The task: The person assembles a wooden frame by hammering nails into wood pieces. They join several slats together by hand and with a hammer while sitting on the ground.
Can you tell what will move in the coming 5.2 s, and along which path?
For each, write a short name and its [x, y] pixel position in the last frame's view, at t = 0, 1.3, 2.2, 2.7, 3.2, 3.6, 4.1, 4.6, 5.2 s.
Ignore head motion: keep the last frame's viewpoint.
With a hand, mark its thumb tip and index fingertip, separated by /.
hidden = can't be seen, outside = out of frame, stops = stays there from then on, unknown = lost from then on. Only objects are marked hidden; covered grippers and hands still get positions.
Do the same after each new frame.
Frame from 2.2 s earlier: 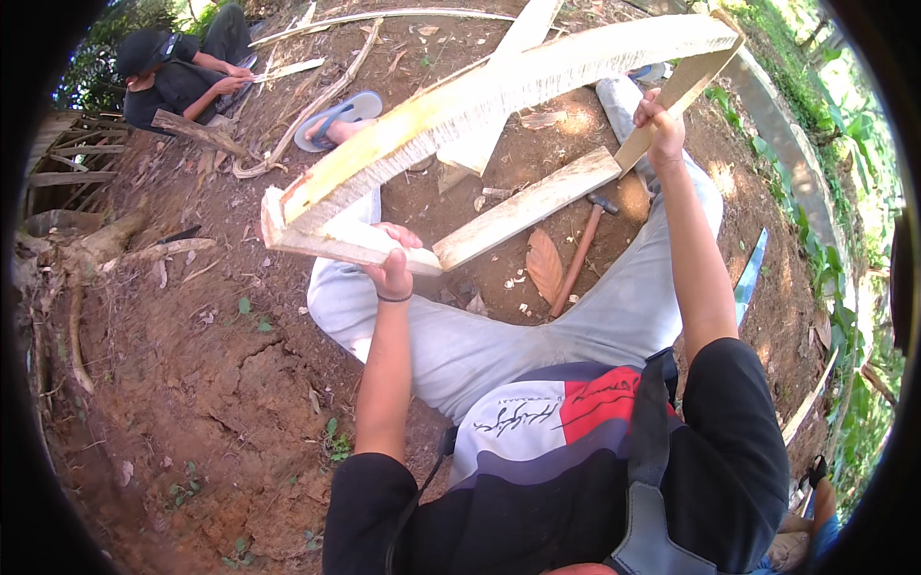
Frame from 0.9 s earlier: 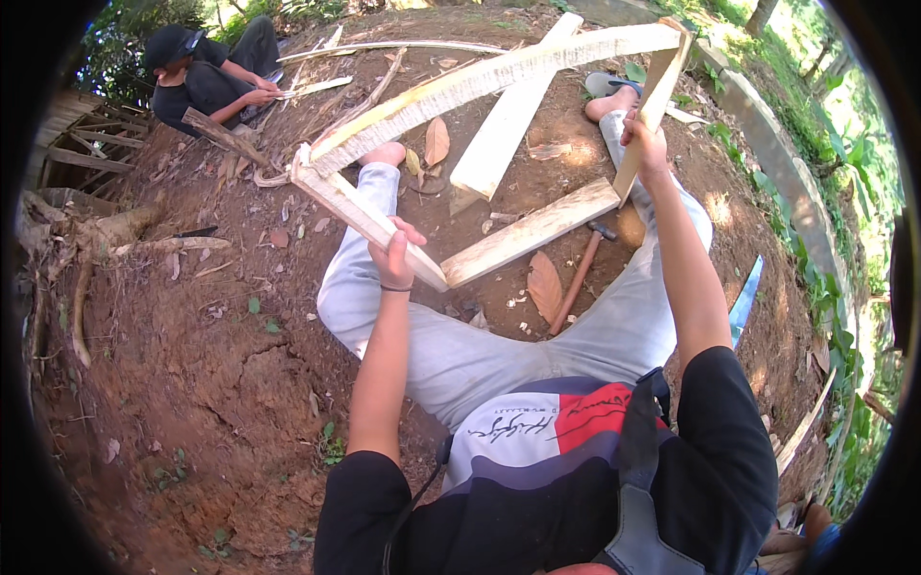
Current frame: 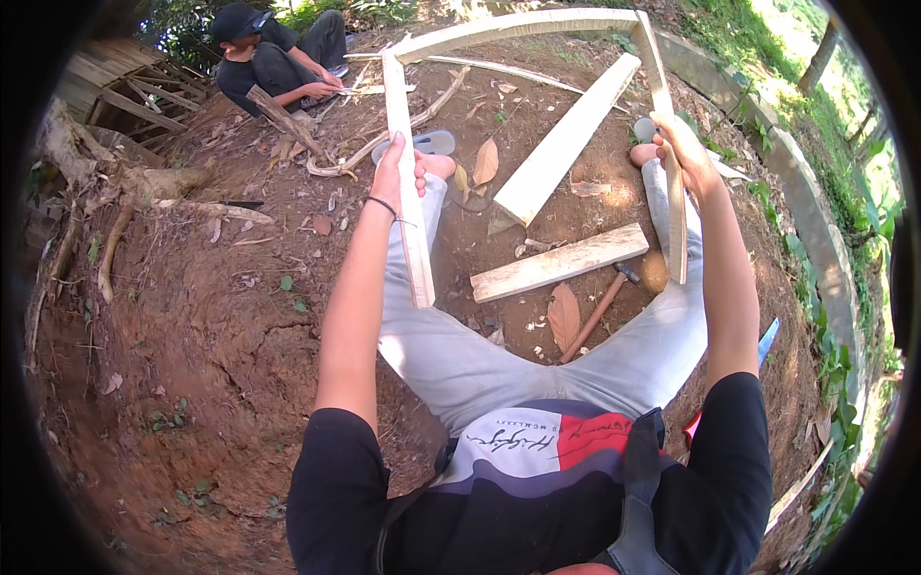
three-sided wooden frame: [515, 23] [460, 97] [264, 135] [286, 215] [294, 225] [311, 47] [659, 30] [723, 79] [653, 218]
left hand: [396, 134]/[417, 159] [430, 170]/[440, 191] [276, 252]/[297, 265] [323, 282]/[347, 290] [344, 298]/[363, 301] [313, 205]/[328, 205] [461, 98]/[479, 116] [553, 130]/[542, 131] [551, 272]/[561, 211]
right hand: [653, 115]/[658, 123] [659, 165]/[653, 173] [558, 269]/[560, 246] [544, 212]/[570, 199] [537, 192]/[580, 185] [617, 117]/[645, 107] [793, 203]/[755, 169] [764, 169]/[741, 166] [750, 137]/[728, 136]

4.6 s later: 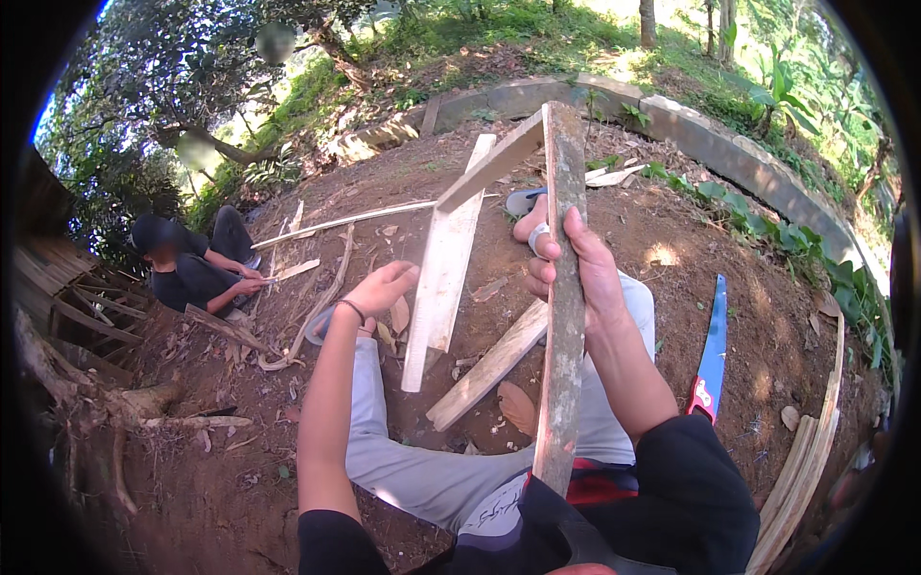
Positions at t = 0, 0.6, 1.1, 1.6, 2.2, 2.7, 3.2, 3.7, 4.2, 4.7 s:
three-sided wooden frame: [497, 161] [494, 323] [550, 285] [534, 271] [470, 271] [472, 259] [468, 303] [468, 306] [470, 312] [471, 313]
left hand: [411, 275]/[409, 275] [423, 415]/[426, 356] [367, 439]/[327, 359] [320, 349]/[305, 317] [295, 333]/[285, 314] [301, 308]/[289, 283] [350, 352]/[355, 294] [359, 363]/[361, 311] [363, 373]/[364, 321] [365, 377]/[360, 319]
right hand: [574, 208]/[551, 224] [554, 185]/[534, 200] [384, 353]/[386, 326] [522, 279]/[532, 231] [469, 301]/[474, 267] [471, 297]/[474, 267] [470, 326]/[478, 290] [471, 332]/[476, 295] stops

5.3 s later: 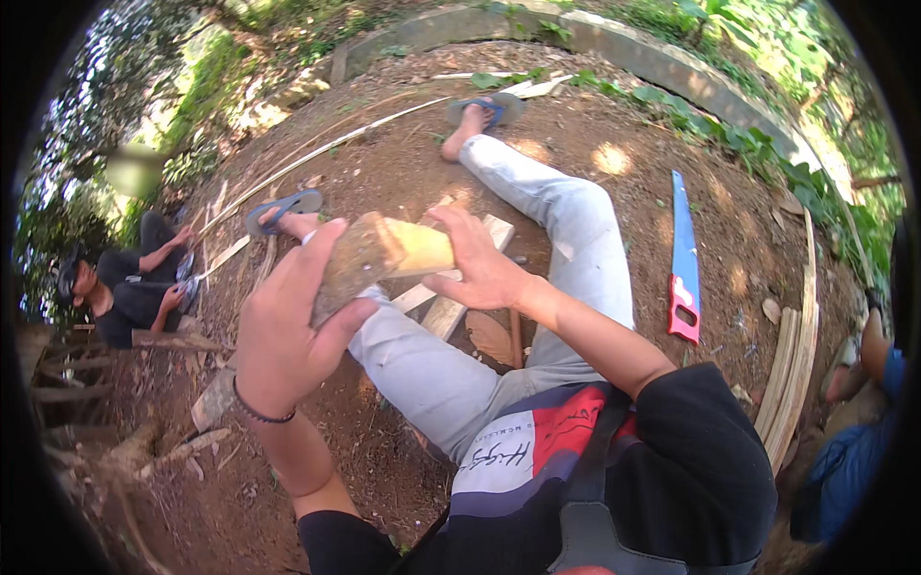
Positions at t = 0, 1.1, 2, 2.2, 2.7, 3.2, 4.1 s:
three-sided wooden frame: [414, 247] [406, 257] [411, 259] [403, 255] [385, 266] [377, 264] [406, 250]
metal nail: hidden hidden hidden hidden [402, 174] [331, 213] hidden
left hand: [372, 305]/[331, 224] [354, 299]/[321, 222] [386, 285]/[343, 199] [371, 268]/[324, 186] [338, 256]/[318, 214] [355, 259]/[332, 232] [318, 160]/[322, 190]
right hand: [434, 279]/[436, 216] [744, 308]/[744, 301] [743, 267]/[748, 267] [647, 170]/[652, 157] [431, 146]/[427, 142] [374, 219]/[375, 205] [498, 301]/[513, 278]

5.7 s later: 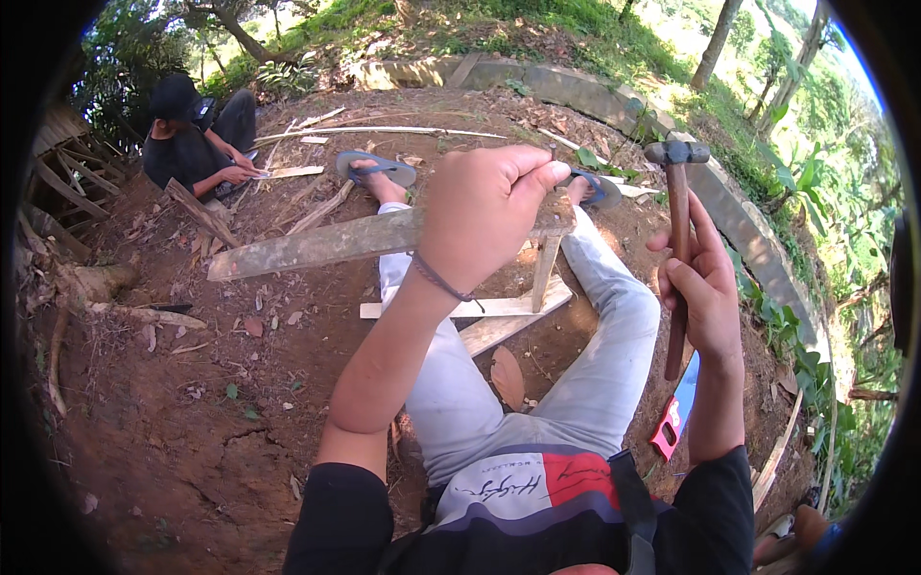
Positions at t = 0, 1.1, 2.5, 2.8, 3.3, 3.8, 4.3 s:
three-sided wooden frame: [547, 262] [535, 270] [532, 275] [527, 279] [516, 293] [396, 242] [398, 240]
hammer with wooden handle: [679, 237] [673, 211] [676, 217] [691, 222] [690, 188] [676, 171] [669, 180]
metal nail: hidden [567, 161] [569, 169] [574, 167] [583, 171] stops
left hand: [558, 171]/[542, 174] [563, 177]/[556, 172] [564, 189]/[556, 180] [566, 189]/[555, 181] [575, 193]/[565, 194] [579, 194]/[562, 196] [571, 195]/[557, 206]
right hand: [672, 265]/[684, 195] [675, 236]/[668, 194] [673, 250]/[676, 195] [682, 258]/[685, 204] [710, 209]/[688, 184] [700, 199]/[680, 175] [688, 211]/[672, 191]

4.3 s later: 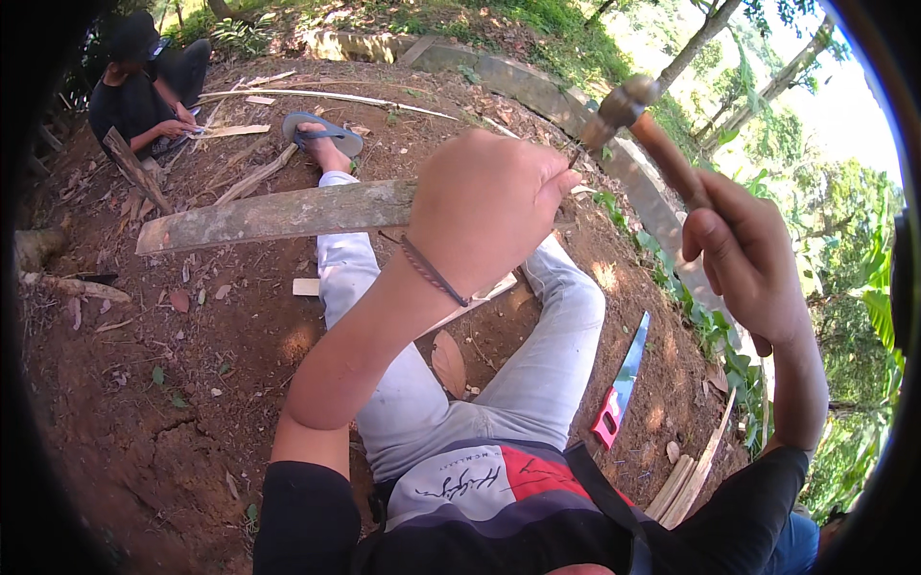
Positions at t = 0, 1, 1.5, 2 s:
three-sided wooden frame: [367, 206] [520, 251] stops
hammer with wooden handle: [686, 183] [753, 134] [684, 165] [705, 136]
left hand: [570, 180]/[550, 188] [561, 187]/[539, 181] [486, 232]/[471, 181] [485, 226]/[474, 182]
right hand: [695, 214]/[674, 193] [767, 143]/[728, 113] [693, 215]/[676, 169] [730, 180]/[701, 154]

